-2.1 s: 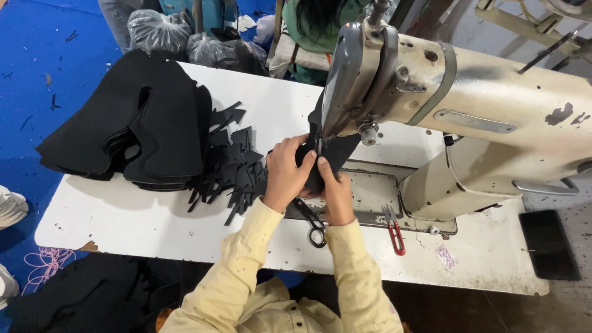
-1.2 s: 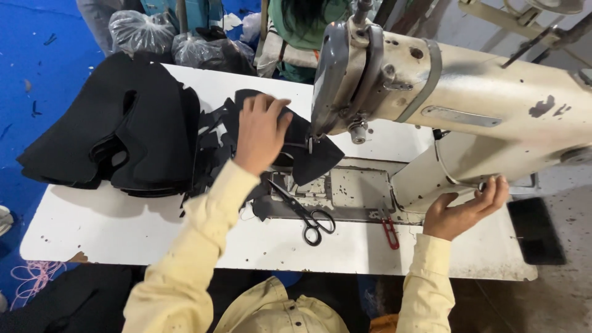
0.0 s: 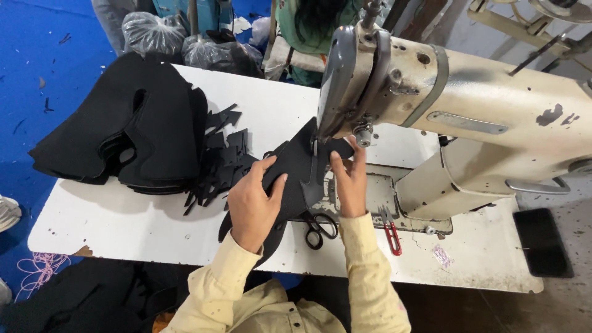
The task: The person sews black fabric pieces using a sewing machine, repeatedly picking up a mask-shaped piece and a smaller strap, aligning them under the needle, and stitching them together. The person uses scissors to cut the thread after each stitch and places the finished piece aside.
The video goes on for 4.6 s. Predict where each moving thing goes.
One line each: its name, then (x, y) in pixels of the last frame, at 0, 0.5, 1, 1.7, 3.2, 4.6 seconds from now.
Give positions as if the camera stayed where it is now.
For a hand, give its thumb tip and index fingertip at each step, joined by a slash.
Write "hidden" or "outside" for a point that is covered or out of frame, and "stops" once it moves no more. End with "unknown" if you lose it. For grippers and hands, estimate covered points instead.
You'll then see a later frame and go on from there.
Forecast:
black mask-shaped fabric piece: (291, 180) (293, 181) (286, 170) (284, 148) (274, 130) (274, 130)
black mask-shaped fabric piece: (128, 118) (128, 118) (128, 118) (128, 118) (128, 118) (118, 103)
left hand: (283, 175)/(272, 161) (277, 198)/(262, 175) (270, 174)/(261, 154) (280, 172)/(273, 156) (273, 173)/(241, 155) (85, 121)/(59, 116)
right hand: (334, 153)/(346, 138) (325, 190)/(322, 200) (321, 173)/(317, 182) (328, 160)/(332, 131) (411, 212)/(418, 195) (296, 244)/(289, 243)

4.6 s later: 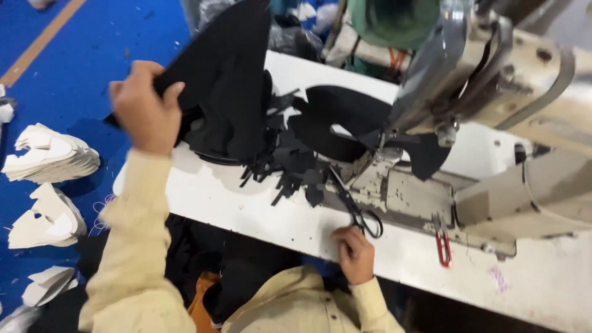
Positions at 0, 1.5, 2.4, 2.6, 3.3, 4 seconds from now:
black mask-shaped fabric piece: (217, 69) (400, 221) (396, 217) (403, 223) (407, 177) (417, 176)
small black fabric strap: hidden (368, 230) (373, 222) (372, 225) (374, 167) (386, 161)
left hand: (180, 84)/(162, 76) (360, 232)/(349, 229) (366, 223)/(368, 211) (367, 226)/(365, 216) (368, 158)/(361, 161) (376, 153)/(371, 155)
right hand: (343, 241)/(337, 238) (380, 253)/(388, 233) (383, 257)/(392, 236) (385, 262)/(394, 242) (395, 184)/(403, 170) (555, 208)/(572, 187)

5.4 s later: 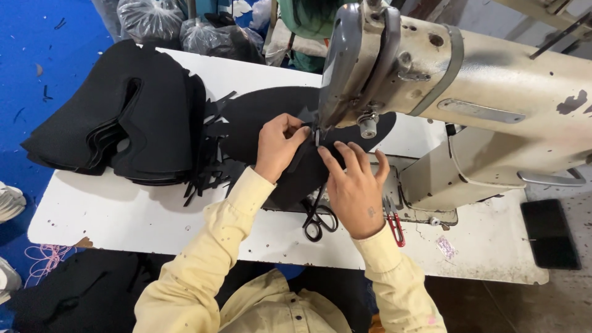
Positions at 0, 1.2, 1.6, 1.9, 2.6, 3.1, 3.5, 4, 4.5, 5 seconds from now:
black mask-shaped fabric piece: (264, 111) (253, 130) (243, 137) (220, 151) (235, 32) hidden hidden hidden hidden hidden
black mask-shaped fabric piece: (324, 162) (312, 170) (312, 170) (312, 170) (322, 145) (282, 137) (280, 126) (319, 132) (321, 149) (327, 158)
small black fabric strap: (307, 143) (299, 152) (299, 152) (299, 152) (315, 153) (319, 156) (318, 155) (317, 156) stops
black scissors: (317, 217) (317, 217) (302, 224) (286, 218) (301, 215) (311, 229) stops
left hand: (307, 128)/(302, 129) (235, 132)/(209, 117) (213, 168)/(194, 170) (213, 175)/(194, 179) (291, 137)/(286, 149) (316, 164)/(313, 166) (311, 155)/(310, 149) (311, 130)/(314, 125) (308, 127)/(319, 119) (312, 191)/(313, 167)
right hand: (335, 172)/(324, 149) (371, 231)/(368, 223) (313, 244)/(318, 231) (288, 227)/(296, 226) (313, 224)/(315, 214) (343, 168)/(338, 150) (339, 165)/(331, 146) (317, 185)/(326, 153) (294, 183)/(314, 155) (331, 196)/(324, 181)

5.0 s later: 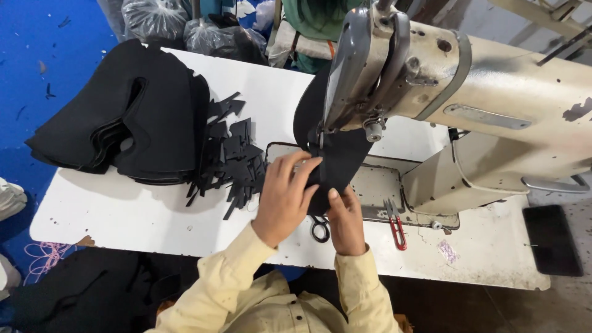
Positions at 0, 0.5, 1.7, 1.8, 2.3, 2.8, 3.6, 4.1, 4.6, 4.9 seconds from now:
black mask-shaped fabric piece: (330, 153) (332, 152) (328, 141) (328, 141) (311, 105) (273, 112) (284, 184) (297, 171) (294, 165) (294, 153)
small black fabric strap: (317, 153) (318, 150) (313, 132) (313, 132) (307, 134) (300, 137) (309, 181) (319, 172) (315, 164) (315, 153)
left hand: (315, 185)/(317, 161) (313, 190)/(319, 175) (314, 150)/(305, 135) (314, 149)/(305, 134) (309, 147)/(300, 128) (299, 110)/(293, 94) (276, 183)/(261, 163) (292, 181)/(278, 160) (283, 160)/(271, 145) (285, 148)/(273, 132)
right hand: (334, 191)/(327, 176) (326, 182)/(318, 174) (321, 158)/(314, 161) (323, 155)/(316, 160) (451, 170)/(468, 153) (481, 195)/(520, 175) (336, 148)/(341, 131) (333, 174)/(325, 180) (326, 164)/(324, 175) (328, 153)/(334, 164)

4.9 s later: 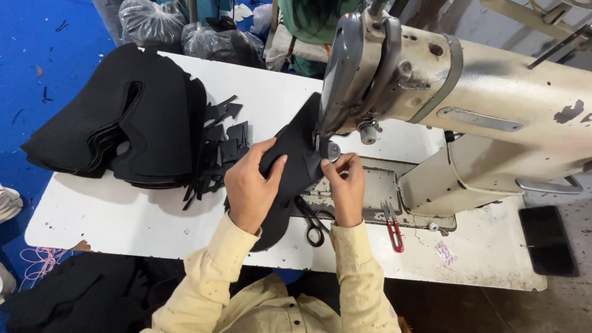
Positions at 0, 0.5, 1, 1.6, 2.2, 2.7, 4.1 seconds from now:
black mask-shaped fabric piece: (291, 162) (279, 151) (270, 125) (282, 124) stops
black mask-shaped fabric piece: (123, 113) (123, 113) (123, 113) (123, 113) (123, 113) (125, 105) (339, 222)
small black fabric strap: (313, 161) (313, 155) (311, 148) (308, 139) stops
left hand: (283, 156)/(272, 140) (294, 182)/(284, 162) (310, 149)/(308, 126) (269, 180)/(233, 166) (189, 111)/(159, 96) (115, 108)/(69, 92) (268, 232)/(267, 219)
right hand: (326, 161)/(332, 172) (328, 159)/(338, 132) (346, 190)/(356, 166) (484, 209)/(531, 185) (286, 239)/(279, 233) (288, 236)/(282, 231) (337, 242)/(340, 222)

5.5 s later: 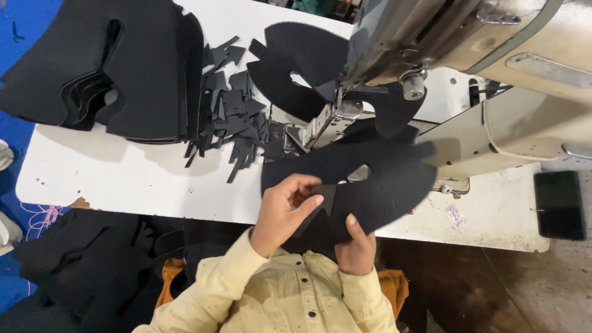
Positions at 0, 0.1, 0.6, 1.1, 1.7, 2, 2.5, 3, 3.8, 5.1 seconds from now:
black mask-shaped fabric piece: (313, 72) (313, 72) (313, 72) (313, 72) (313, 72) (313, 72) (313, 72) (313, 72) (279, 92) outside
black mask-shaped fabric piece: (356, 190) (373, 195) (364, 145) (370, 145) (367, 144) (365, 140) (365, 132) (363, 136) (386, 150) (386, 150)
small black fabric strap: (322, 201) (326, 209) (343, 135) (353, 125) (347, 129) (344, 126) (344, 108) (350, 97) (361, 119) (361, 119)
black scissors: (296, 142) (296, 142) (296, 142) (296, 142) (296, 142) (296, 142) (296, 142) (296, 142) (296, 142) (327, 188)
left hand: (317, 197)/(314, 181) (323, 200)/(321, 194) (326, 123)/(319, 125) (329, 116)/(326, 116) (330, 113)/(327, 111) (327, 108)/(324, 105) (331, 89)/(326, 86) (329, 90)/(320, 89) (254, 80)/(226, 62) (301, 99)/(286, 117)
right hand: (351, 219)/(352, 198) (355, 229)/(360, 206) (359, 144)/(368, 126) (460, 143)/(492, 129) (413, 161)/(408, 129) (356, 152)/(349, 126) (363, 143)/(357, 113) (537, 172)/outside (388, 201)/(389, 192) (335, 202)/(340, 187)

